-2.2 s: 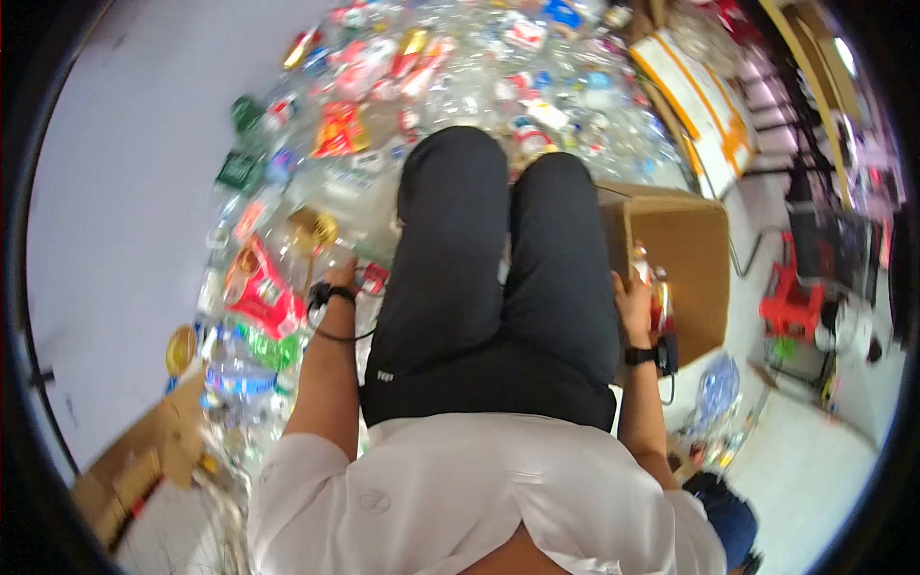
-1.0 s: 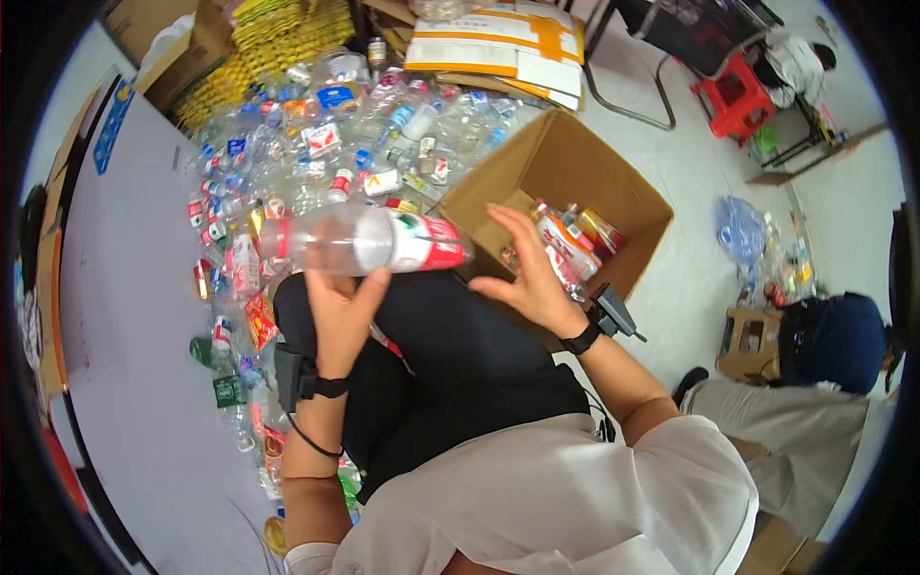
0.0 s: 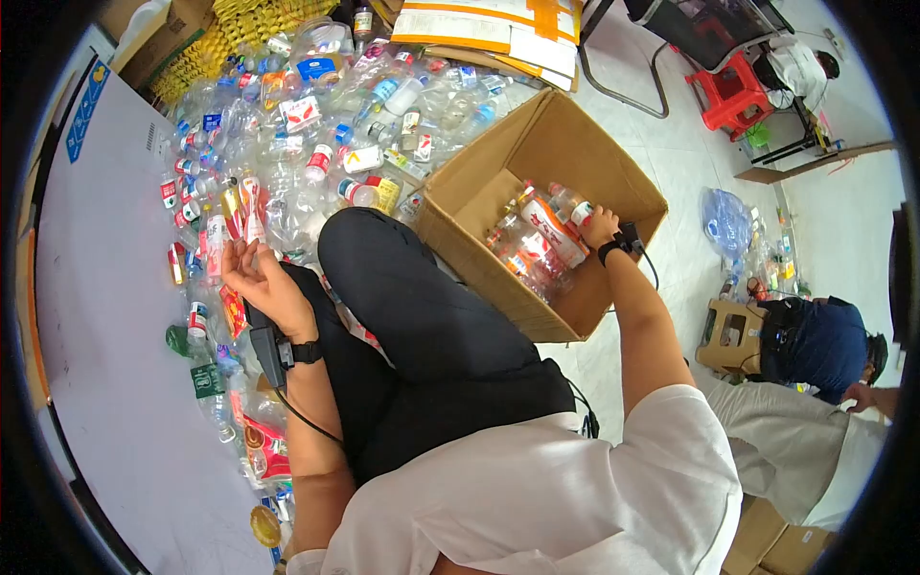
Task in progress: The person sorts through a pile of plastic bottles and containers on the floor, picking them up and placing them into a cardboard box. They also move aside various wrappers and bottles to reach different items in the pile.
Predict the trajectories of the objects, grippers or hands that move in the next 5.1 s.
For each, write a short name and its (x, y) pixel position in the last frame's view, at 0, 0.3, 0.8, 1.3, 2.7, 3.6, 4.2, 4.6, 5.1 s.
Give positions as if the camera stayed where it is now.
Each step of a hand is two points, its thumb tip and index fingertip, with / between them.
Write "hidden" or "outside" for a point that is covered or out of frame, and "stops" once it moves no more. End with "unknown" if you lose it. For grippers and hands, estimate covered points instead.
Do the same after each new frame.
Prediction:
clear water bottle with red and white label: hidden hidden hidden hidden hidden (340, 283) (303, 242) (309, 163) (528, 195)
left hand: (260, 247)/(233, 242) (273, 241)/(243, 233) (278, 244)/(241, 237) (268, 253)/(229, 247) (279, 232)/(263, 216) (361, 307)/(357, 297) (324, 271)/(321, 261) (306, 232)/(309, 214) (297, 263)/(307, 218)
right hand: (576, 225)/(597, 210) (573, 236)/(592, 214) (539, 221)/(545, 200) (468, 256)/(474, 224) (484, 247)/(491, 229) (486, 247)/(491, 223) (481, 237)/(479, 224) (469, 240)/(486, 202) (528, 231)/(553, 192)

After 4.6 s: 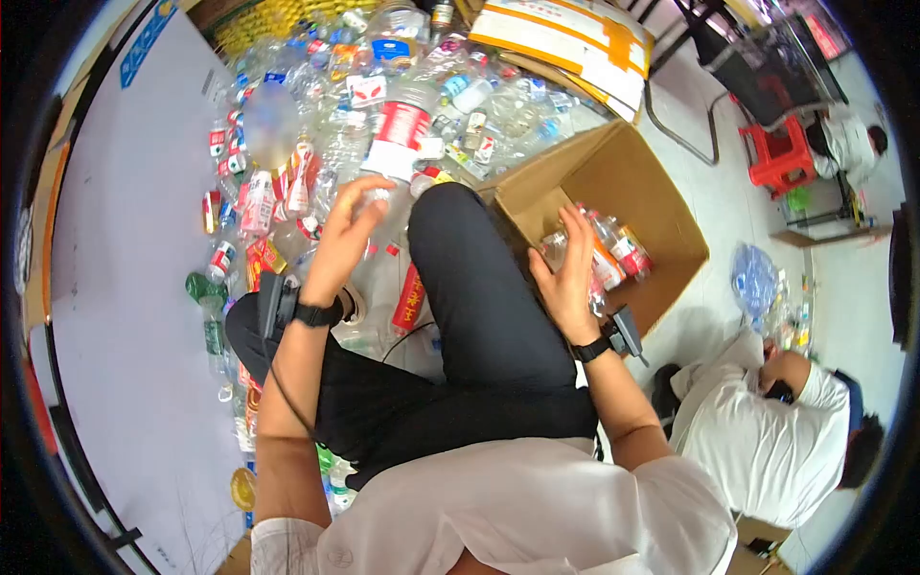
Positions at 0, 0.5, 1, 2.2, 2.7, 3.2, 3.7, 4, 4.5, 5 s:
clear water bottle with red and white label: (398, 138) (598, 216) (597, 238) hidden hidden hidden hidden hidden hidden (604, 264)
bottle with red wrap and yellow lettering: (410, 298) (410, 298) (410, 298) (410, 298) (410, 298) (410, 298) (415, 309) (406, 309) (359, 330) (237, 336)
left hand: (381, 206)/(386, 189) (382, 233)/(393, 190) (350, 240)/(354, 231) (410, 250)/(411, 230) (241, 234)/(218, 221) (366, 339)/(365, 334) (409, 326)/(407, 320) (408, 333)/(410, 325) (361, 349)/(358, 339) (249, 386)/(240, 379)
right hand: (537, 248)/(561, 215) (592, 251)/(621, 220) (592, 270)/(618, 260) (560, 240)/(557, 227) (551, 248)/(550, 240) (568, 254)/(567, 244) (582, 265)/(580, 253) (580, 265)/(576, 248) (550, 245)/(549, 229) (530, 265)/(540, 232)

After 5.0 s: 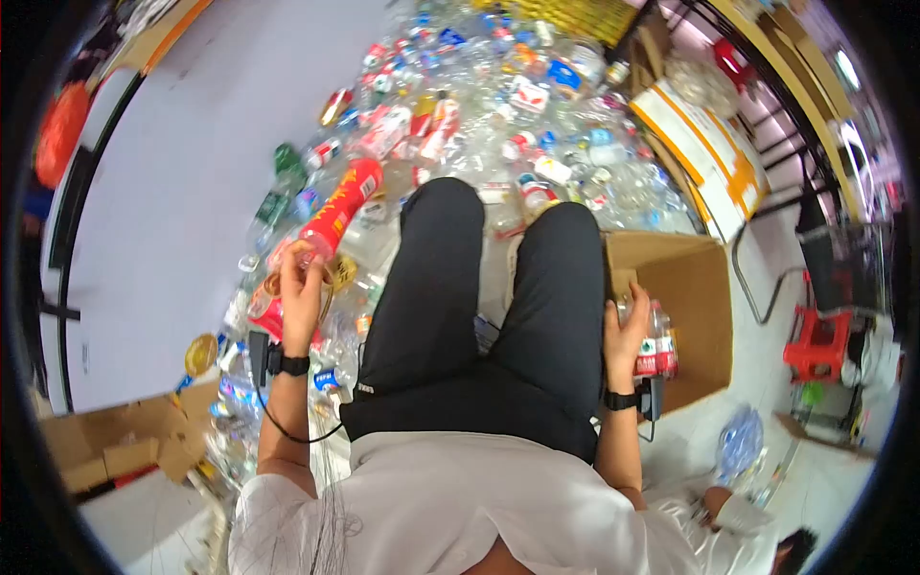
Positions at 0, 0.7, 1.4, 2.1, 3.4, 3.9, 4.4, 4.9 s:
bottle with red wrap and yellow lettering: (339, 210) (701, 322) (614, 339) (618, 336) hidden hidden hidden hidden
left hand: (318, 259)/(315, 247) (606, 251)/(611, 203) (492, 170)/(493, 155) (491, 177)/(496, 167) (516, 97)/(521, 93) (463, 75)/(468, 74) (483, 80)/(489, 81) (485, 84)/(488, 85)
right hand: (613, 306)/(635, 285) (679, 351)/(712, 341) (609, 365)/(627, 357) (611, 366)/(623, 372) (601, 269)/(611, 250) (542, 191)/(555, 179) (531, 198)/(554, 182) (543, 192)/(532, 204)

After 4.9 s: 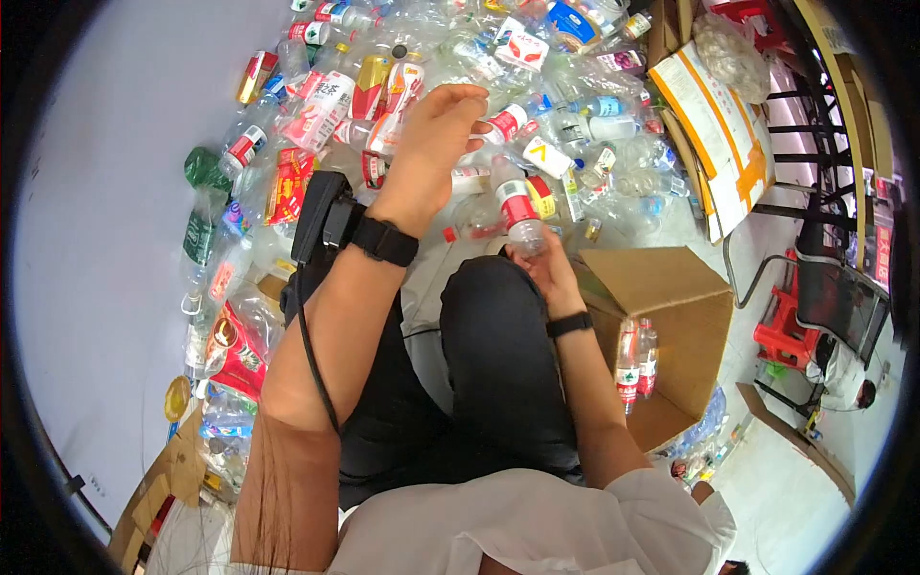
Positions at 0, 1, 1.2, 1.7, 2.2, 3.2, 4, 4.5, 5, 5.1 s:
clear water bottle with red scenic label: (516, 206) (433, 91) (442, 87) (438, 86) (430, 87) (440, 97) (428, 102) (426, 96) (413, 110) (407, 121)
clear water bottle with red scenic label: (506, 124) (506, 124) (506, 124) (506, 124) (506, 124) (506, 124) (510, 117) (518, 112) (703, 385) (730, 413)
left hand: (482, 102)/(486, 96) (408, 51)/(413, 51) (418, 44)/(436, 53) (443, 64)/(453, 63) (431, 63)/(448, 72) (417, 53)/(430, 62) (411, 55)/(415, 61) (405, 55)/(416, 56) (405, 77)/(402, 78) (396, 89)/(388, 89)
right hand: (545, 227)/(526, 233) (517, 189)/(525, 169) (568, 265)/(571, 243) (646, 451)/(662, 441) (563, 504)/(558, 501) (583, 285)/(589, 260) (487, 118)/(500, 129) (513, 138)/(498, 138) (687, 452)/(653, 380) (699, 479)/(675, 407)

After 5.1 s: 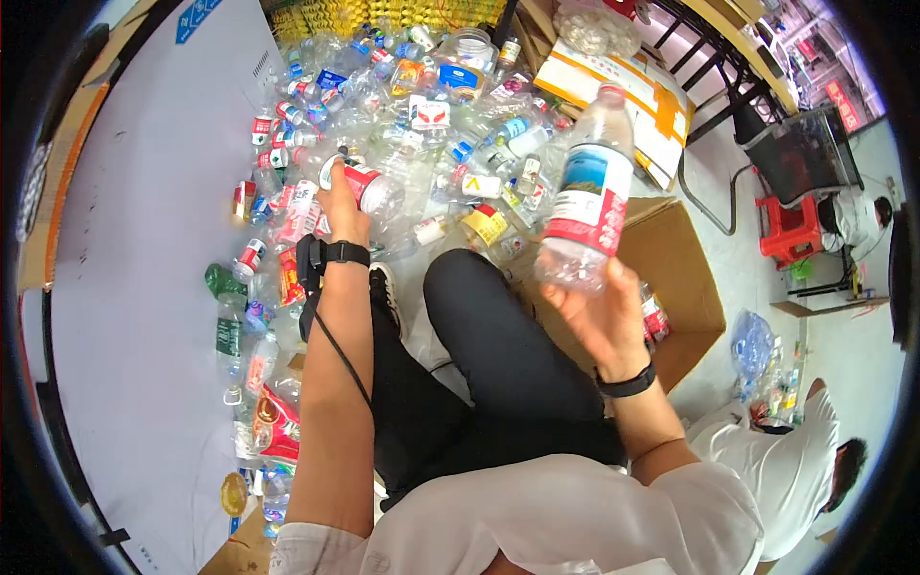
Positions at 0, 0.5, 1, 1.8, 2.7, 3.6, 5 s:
clear water bottle with red scenic label: (355, 184) (353, 223) (372, 237) (384, 237) (408, 212) (677, 280) (661, 293)
clear water bottle with red scenic label: (589, 194) (609, 216) (578, 201) (659, 316) (609, 356) stops
left hand: (337, 160)/(335, 165) (330, 196)/(331, 193) (359, 214)/(357, 205) (379, 210)/(376, 206) (399, 203)/(406, 188) (439, 266)/(414, 242) (431, 277)/(405, 260)
right hand: (618, 259)/(565, 231) (599, 267)/(609, 244) (582, 250)/(587, 229) (659, 353)/(663, 334) (641, 349)/(647, 336) (671, 305)/(691, 296) (659, 314)/(677, 310)

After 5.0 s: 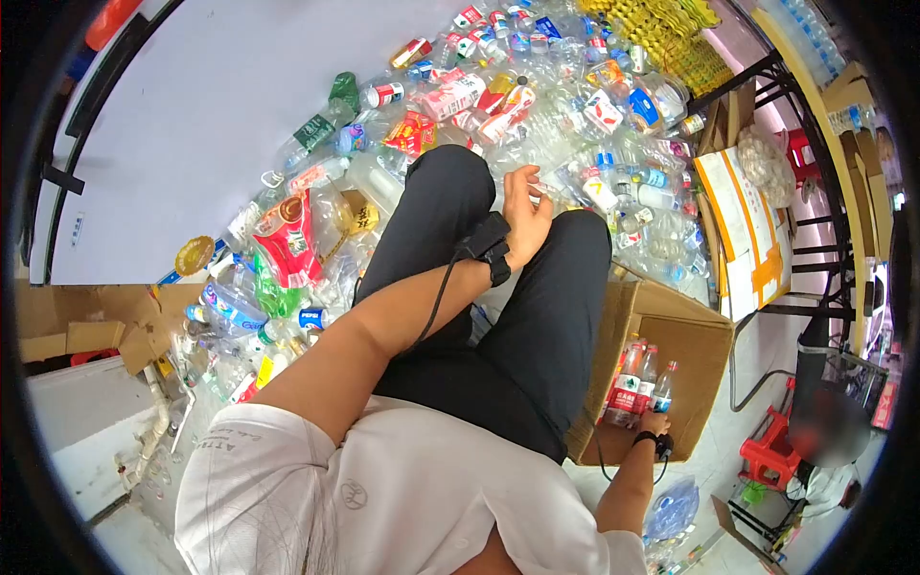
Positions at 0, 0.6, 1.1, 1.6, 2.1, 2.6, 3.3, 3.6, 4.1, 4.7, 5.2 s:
clear water bottle with red and white label: (384, 95) (384, 95) (384, 95) (384, 95) (384, 95) (384, 95) (384, 95) (384, 95) (388, 100) (389, 89) (440, 80)
left hand: (542, 199)/(537, 169) (542, 197)/(537, 168) (542, 197)/(536, 172) (540, 200)/(536, 171) (553, 199)/(545, 169) (561, 192)/(552, 158) (379, 121)/(372, 107) (369, 110)/(358, 91) (386, 112)/(373, 98) (394, 101)/(380, 99) (437, 88)/(425, 83)
right hand: (647, 406)/(661, 417) (650, 404)/(657, 410) (641, 405)/(652, 406) (641, 406)/(650, 404) (653, 371)/(664, 360) (607, 332)/(636, 314) (611, 342)/(640, 320) (613, 344)/(638, 324) (618, 348)/(640, 339) (620, 359)/(638, 341) (617, 347)/(638, 337)

